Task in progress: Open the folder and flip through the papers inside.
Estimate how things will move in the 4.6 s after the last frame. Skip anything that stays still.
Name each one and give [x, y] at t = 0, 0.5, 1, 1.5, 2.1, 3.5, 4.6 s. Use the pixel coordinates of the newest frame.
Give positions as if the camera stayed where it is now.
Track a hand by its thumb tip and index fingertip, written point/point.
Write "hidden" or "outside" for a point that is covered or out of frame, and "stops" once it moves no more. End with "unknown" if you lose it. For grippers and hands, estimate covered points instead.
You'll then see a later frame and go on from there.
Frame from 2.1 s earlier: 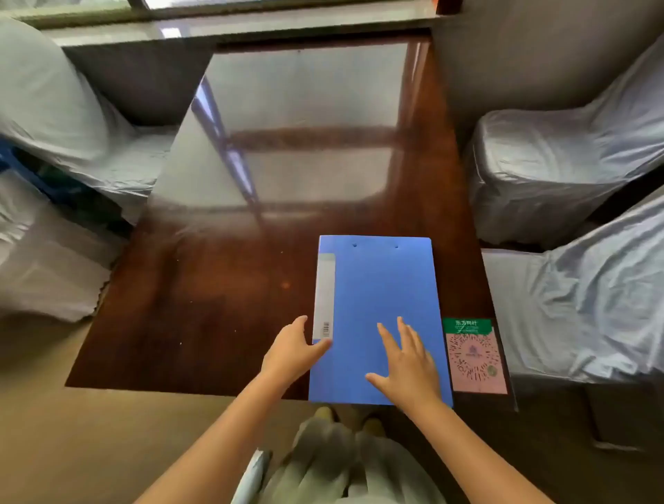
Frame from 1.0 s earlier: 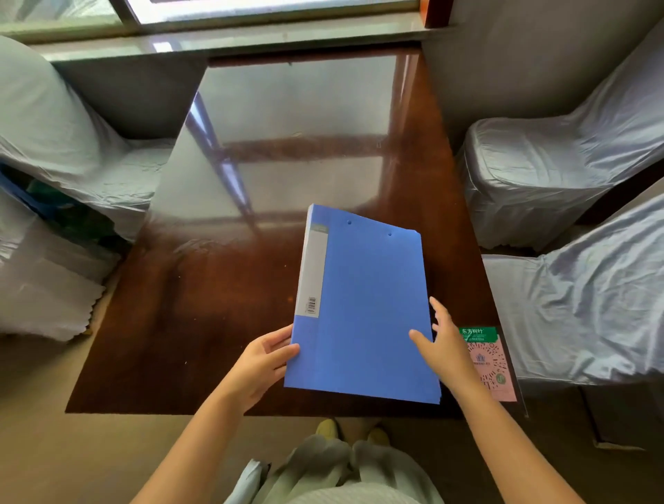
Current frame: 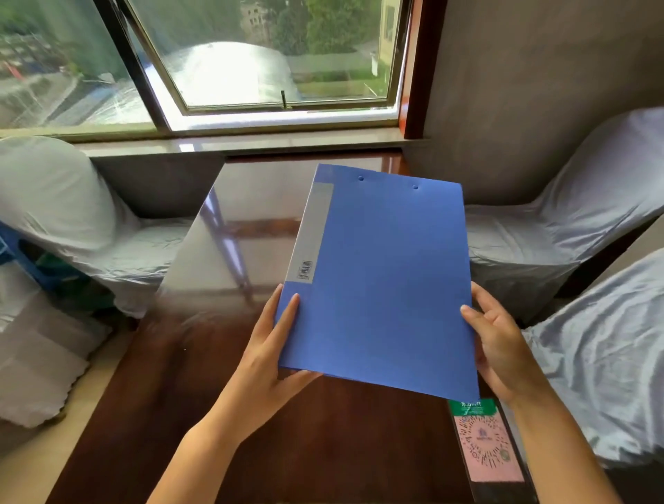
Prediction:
blue plastic folder: [384, 279] [319, 274] [283, 273] [262, 249] [268, 252] [274, 249] [272, 241]
sheaf of drink menu pages: hidden [374, 282] [383, 279] [368, 248] [374, 245] [345, 245] [312, 230]
left hand: [320, 368]/[295, 290] [242, 317]/[268, 300] [271, 359]/[267, 331] [262, 350]/[251, 315] [284, 354]/[278, 329] [265, 344]/[262, 318] [281, 336]/[287, 307]
right hand: [454, 305]/[442, 280] [427, 322]/[444, 282] [441, 328]/[447, 281] [427, 326]/[454, 262] [374, 303]/[423, 246] [447, 306]/[446, 302] [280, 309]/[271, 259]

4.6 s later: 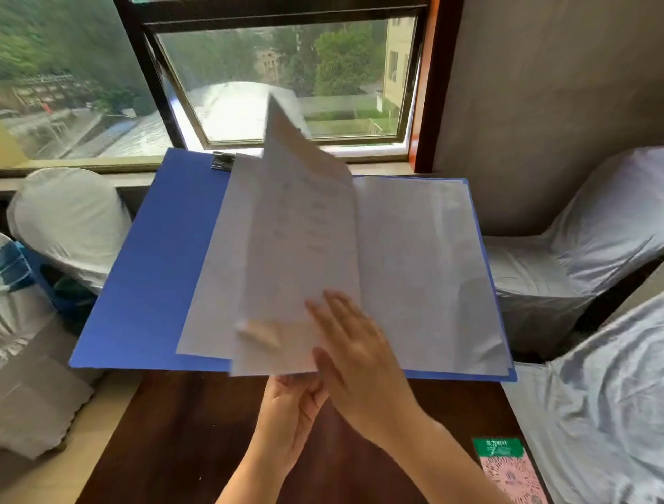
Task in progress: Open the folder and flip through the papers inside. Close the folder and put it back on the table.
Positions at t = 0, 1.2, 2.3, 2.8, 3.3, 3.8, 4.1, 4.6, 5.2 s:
blue plastic folder: [301, 272] [304, 272] [301, 283] [303, 279] [300, 277] [300, 277] [280, 261] [353, 281] [369, 326]
sheaf of drink menu pages: [348, 265] [345, 268] [353, 275] [339, 271] [326, 269] [328, 271] [321, 261] [391, 357] hidden
left hand: [313, 367]/[318, 338] [302, 364]/[298, 328] [305, 375]/[300, 338] [301, 374]/[306, 342] [290, 368]/[286, 340] [288, 370]/[284, 343] [282, 363]/[279, 335] [267, 342]/[285, 332] [286, 370]/[301, 371]
right hand: [316, 340]/[310, 291] [488, 330]/[486, 324] [344, 332]/[372, 276] [305, 359]/[299, 323] [464, 319]/[473, 289] [465, 334]/[471, 296] [453, 339]/[463, 298] [434, 348]/[438, 303] [445, 378]/[449, 350]

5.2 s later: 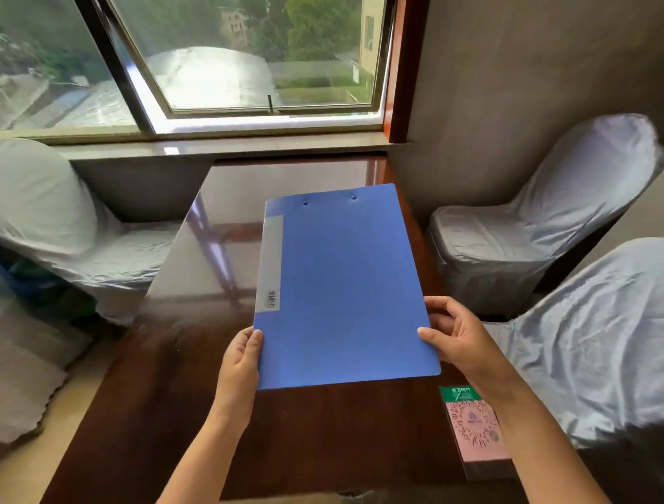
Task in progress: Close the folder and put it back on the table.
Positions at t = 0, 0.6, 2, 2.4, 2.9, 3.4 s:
blue plastic folder: [340, 286] [352, 379] [379, 387] stops
left hand: [259, 330]/[274, 331] [295, 421]/[300, 423] outside/[347, 459] outside/[352, 461] outside/[352, 462] outside/[351, 465]
right hand: [411, 328]/[416, 303] [412, 420]/[410, 396] [446, 498]/[435, 453] stops

